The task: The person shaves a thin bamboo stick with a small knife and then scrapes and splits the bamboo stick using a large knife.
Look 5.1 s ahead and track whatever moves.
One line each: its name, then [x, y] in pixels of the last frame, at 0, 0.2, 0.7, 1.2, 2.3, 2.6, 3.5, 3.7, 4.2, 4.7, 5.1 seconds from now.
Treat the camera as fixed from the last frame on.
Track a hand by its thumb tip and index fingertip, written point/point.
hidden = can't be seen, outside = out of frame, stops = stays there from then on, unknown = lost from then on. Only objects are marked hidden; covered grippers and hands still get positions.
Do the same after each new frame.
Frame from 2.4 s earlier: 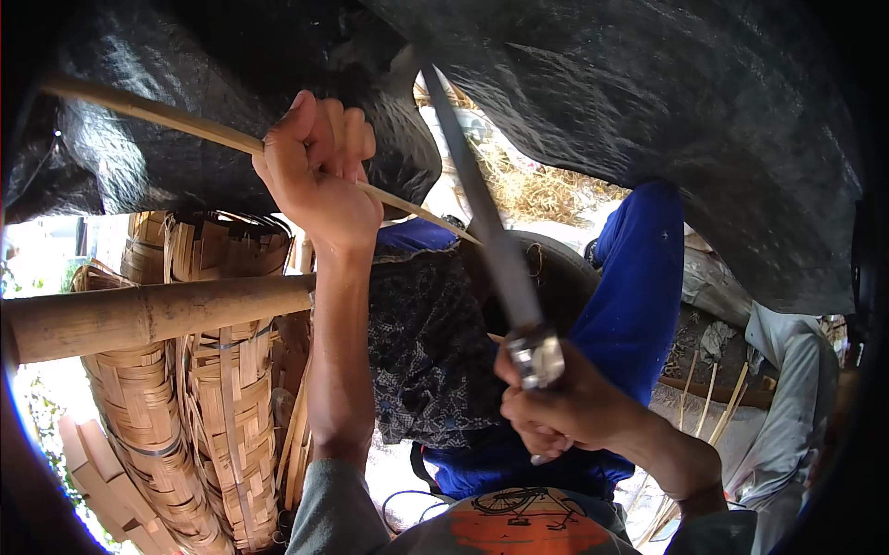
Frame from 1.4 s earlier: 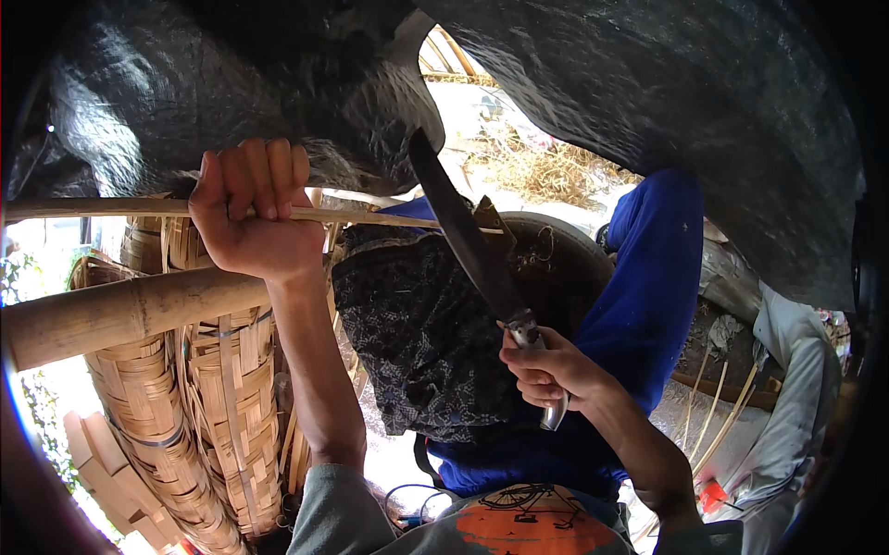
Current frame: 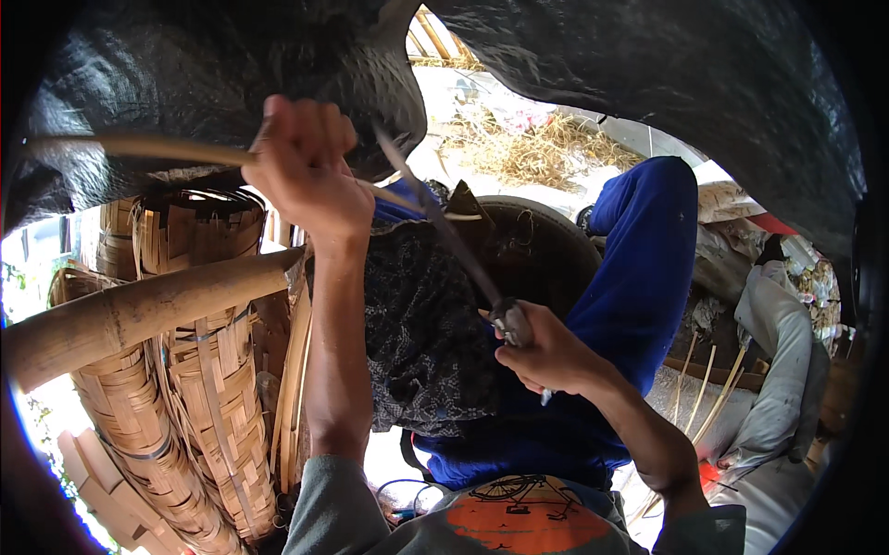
thin bamboo stick: [233, 157] [226, 171] [222, 169] [225, 195] [220, 203] [224, 180] [236, 166] [233, 171] [195, 223] [280, 159] [275, 208]
large knife with metal handle: [472, 266] [508, 213] [501, 214] [527, 206] [513, 235] [518, 234] [448, 254] [449, 229] [516, 209] [508, 233] [469, 238]
left hand: [260, 102]/[293, 168] [252, 112]/[281, 174] [251, 116]/[279, 176] [259, 140]/[296, 193] [268, 140]/[285, 202] [285, 107]/[301, 185] [278, 102]/[290, 179] [281, 103]/[292, 183] [238, 145]/[263, 222] [328, 120]/[334, 187] [321, 174]/[319, 226]
right hand: [498, 347]/[506, 333] [524, 331]/[531, 315] [515, 323]/[523, 309] [541, 308]/[552, 292] [535, 340]/[544, 325] [543, 344]/[549, 326] [483, 356]/[485, 341] [476, 350]/[478, 333] [534, 335]/[538, 318] [528, 341]/[536, 328] [500, 352]/[504, 335]

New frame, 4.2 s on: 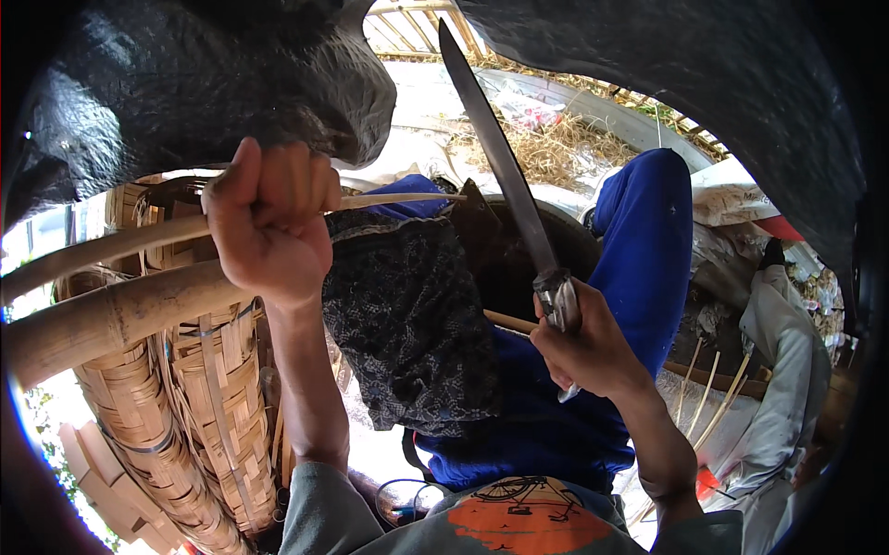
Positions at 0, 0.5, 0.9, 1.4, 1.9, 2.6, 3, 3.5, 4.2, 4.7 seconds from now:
thin bamboo stick: [197, 226] [283, 160] [279, 209] [289, 216] [276, 213] [281, 213] [278, 199] [271, 196] [284, 164] [289, 144]
large knife with metal handle: [524, 211] [515, 235] [475, 239] [471, 260] [474, 240] [465, 239] [469, 226] [482, 205] [521, 187] [468, 191]
left hand: [240, 147]/[266, 224] [332, 120]/[338, 188] [325, 175]/[323, 227] [341, 196]/[336, 243] [337, 184]/[335, 227] [350, 179]/[349, 226] [351, 168]/[352, 222] [341, 168]/[347, 220] [330, 121]/[340, 180] [329, 99]/[340, 160]
right hand: [539, 338]/[543, 321] [532, 344]/[541, 332] [505, 355]/[509, 338] [502, 356]/[506, 344] [505, 351]/[508, 338] [498, 342]/[498, 325] [494, 335]/[494, 318] [499, 325]/[497, 305] [526, 274]/[531, 260] [492, 275]/[493, 256]

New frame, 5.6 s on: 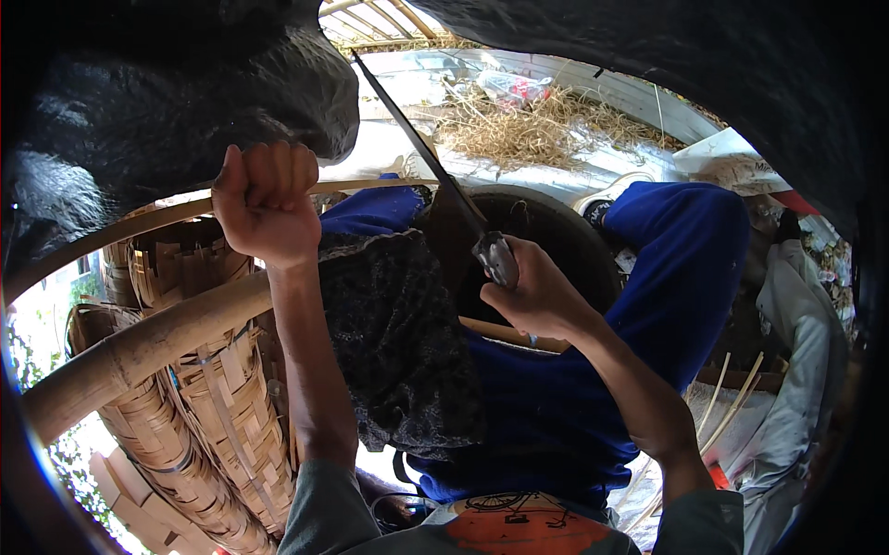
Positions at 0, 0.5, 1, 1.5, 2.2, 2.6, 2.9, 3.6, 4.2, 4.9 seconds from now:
thin bamboo stick: [203, 207] [201, 204] [195, 223] [227, 202] [229, 247] [235, 232] [235, 215] [243, 212] [238, 191] [242, 190]
large knife with metal handle: [463, 201] [449, 215] [463, 201] [458, 208] [487, 190] [478, 196] [454, 200] [439, 225] [439, 239] [449, 188]
left hand: [223, 153]/[257, 206] [219, 151]/[253, 197] [210, 178]/[249, 216] [245, 154]/[279, 198] [246, 192]/[280, 242] [271, 183]/[292, 227] [268, 174]/[289, 221] [286, 172]/[302, 219] [298, 158]/[308, 204] [320, 154]/[319, 201]
right hand: [493, 287]/[494, 275] [490, 297]/[496, 288] [500, 293]/[502, 280] [487, 299]/[494, 288] [511, 273]/[517, 263] [504, 280]/[513, 274] [487, 298]/[494, 289] [477, 311]/[485, 302] [468, 320]/[478, 308] [480, 307]/[488, 297]

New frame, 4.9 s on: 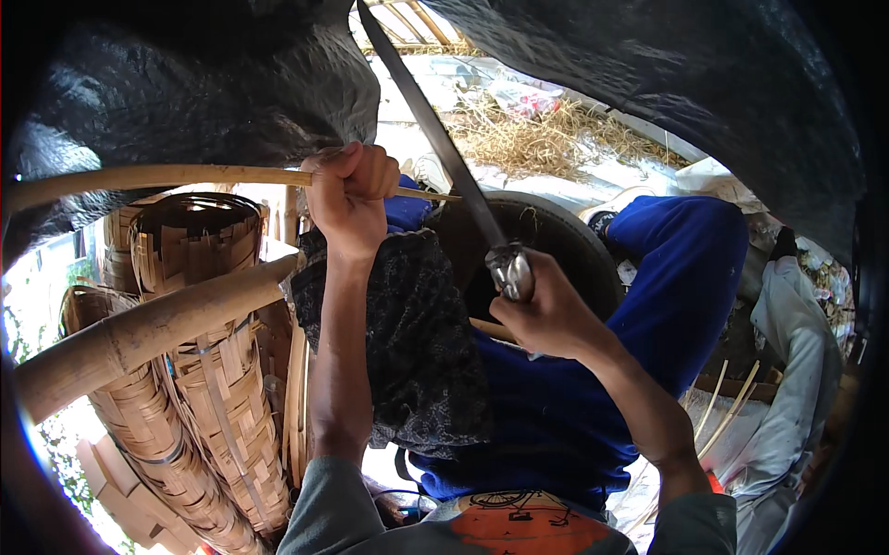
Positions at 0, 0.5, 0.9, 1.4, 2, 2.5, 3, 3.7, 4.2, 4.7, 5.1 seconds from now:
thin bamboo stick: [267, 175] [262, 187] [256, 194] [261, 189] [258, 169] [249, 184] [246, 190] [248, 194] [245, 204] [244, 202] [237, 204]
large knife with metal handle: [467, 189] [458, 234] [465, 228] [460, 193] [473, 237] [460, 221] [494, 234] [476, 186] [470, 193] [499, 249] [500, 245]
left hand: [349, 146]/[342, 192] [322, 155]/[325, 204] [327, 161]/[327, 205] [317, 153]/[322, 204] [303, 149]/[310, 192] [279, 146]/[292, 192] [272, 152]/[288, 196] [275, 157]/[290, 203] [272, 169]/[291, 212] [269, 166]/[289, 207] [261, 167]/[281, 210]
right hand: [492, 304]/[500, 295] [492, 311]/[497, 303] [500, 306]/[507, 298] [497, 292]/[499, 280] [495, 296]/[501, 292] [500, 287]/[510, 281] [529, 294]/[529, 287] [513, 268]/[517, 264] [510, 277]/[504, 268] [515, 287]/[512, 278] [514, 289]/[516, 279]

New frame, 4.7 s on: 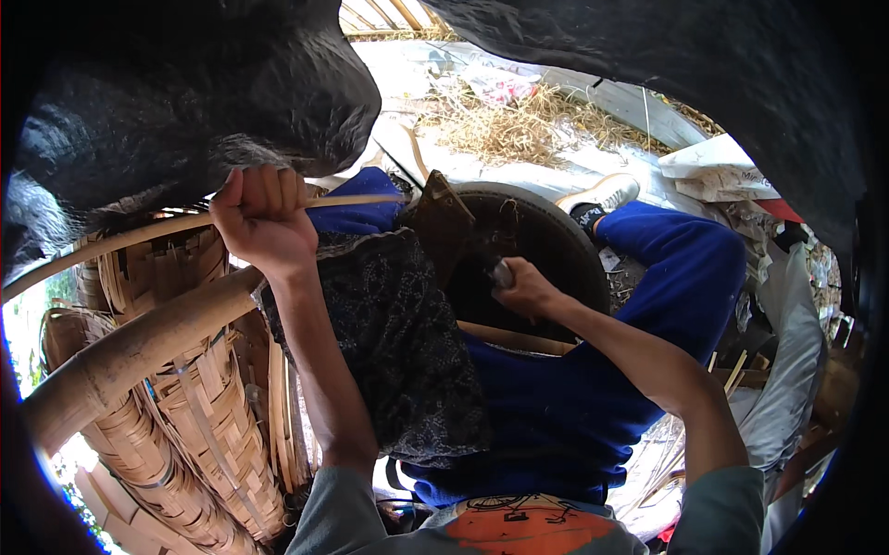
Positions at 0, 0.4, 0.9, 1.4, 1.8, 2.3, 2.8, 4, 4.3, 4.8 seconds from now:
thin bamboo stick: [203, 219] [196, 221] [195, 218] [187, 210] [188, 239] [184, 260] [123, 254] [50, 253] [56, 275] [57, 244]
large knife with metal handle: [479, 247] [481, 243] [501, 253] [492, 175] [503, 190] [501, 195] [491, 195] [414, 258] [408, 284] [447, 243]
left hand: [227, 176]/[253, 220] [219, 178]/[244, 223] [219, 177]/[240, 225] [227, 170]/[250, 184] [277, 179]/[310, 198] [254, 210]/[285, 240] [64, 226]/[114, 262] [29, 199]/[113, 263] [32, 208]/[123, 270] [34, 191]/[114, 253]
right hand: [497, 286]/[494, 276] [497, 287]/[498, 277] [514, 281]/[514, 274] [527, 260]/[535, 255] [533, 289]/[543, 285] [532, 288]/[547, 284] [529, 288]/[543, 283] [477, 407]/[488, 403] [451, 406]/[450, 393] [481, 391]/[489, 388]

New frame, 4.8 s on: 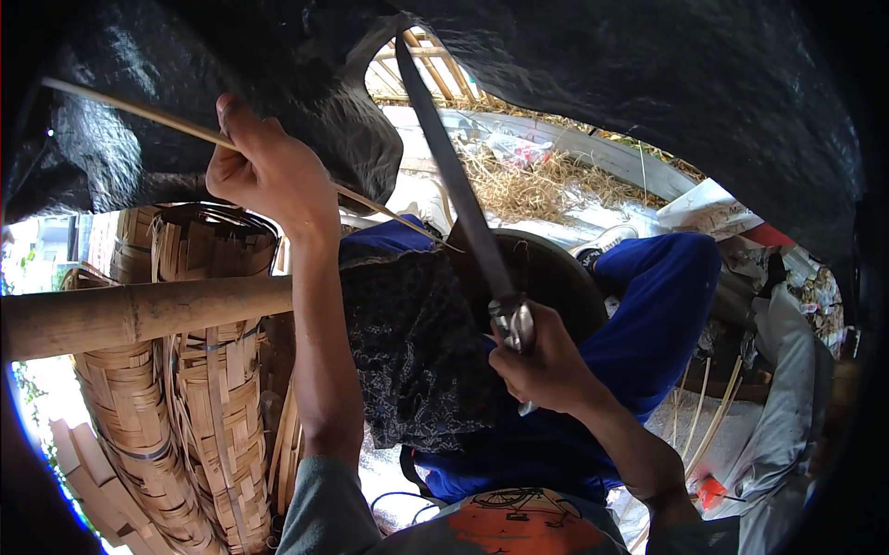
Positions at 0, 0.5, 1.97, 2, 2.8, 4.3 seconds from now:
thin bamboo stick: [228, 142] [200, 197] [223, 176] [230, 165] [231, 165] [239, 145]
large knife with metal handle: [476, 230] [489, 267] [455, 231] [443, 258] [475, 224] [504, 256]
left hand: [224, 100]/[270, 167] [212, 148]/[246, 208] [251, 123]/[267, 193] [256, 118]/[271, 188] [259, 118]/[269, 183] [259, 110]/[280, 169]
right hand: [495, 351]/[502, 343] [505, 379]/[512, 370] [471, 360]/[474, 341] [466, 364]/[468, 346] [470, 365]/[468, 342] [515, 363]/[510, 346]

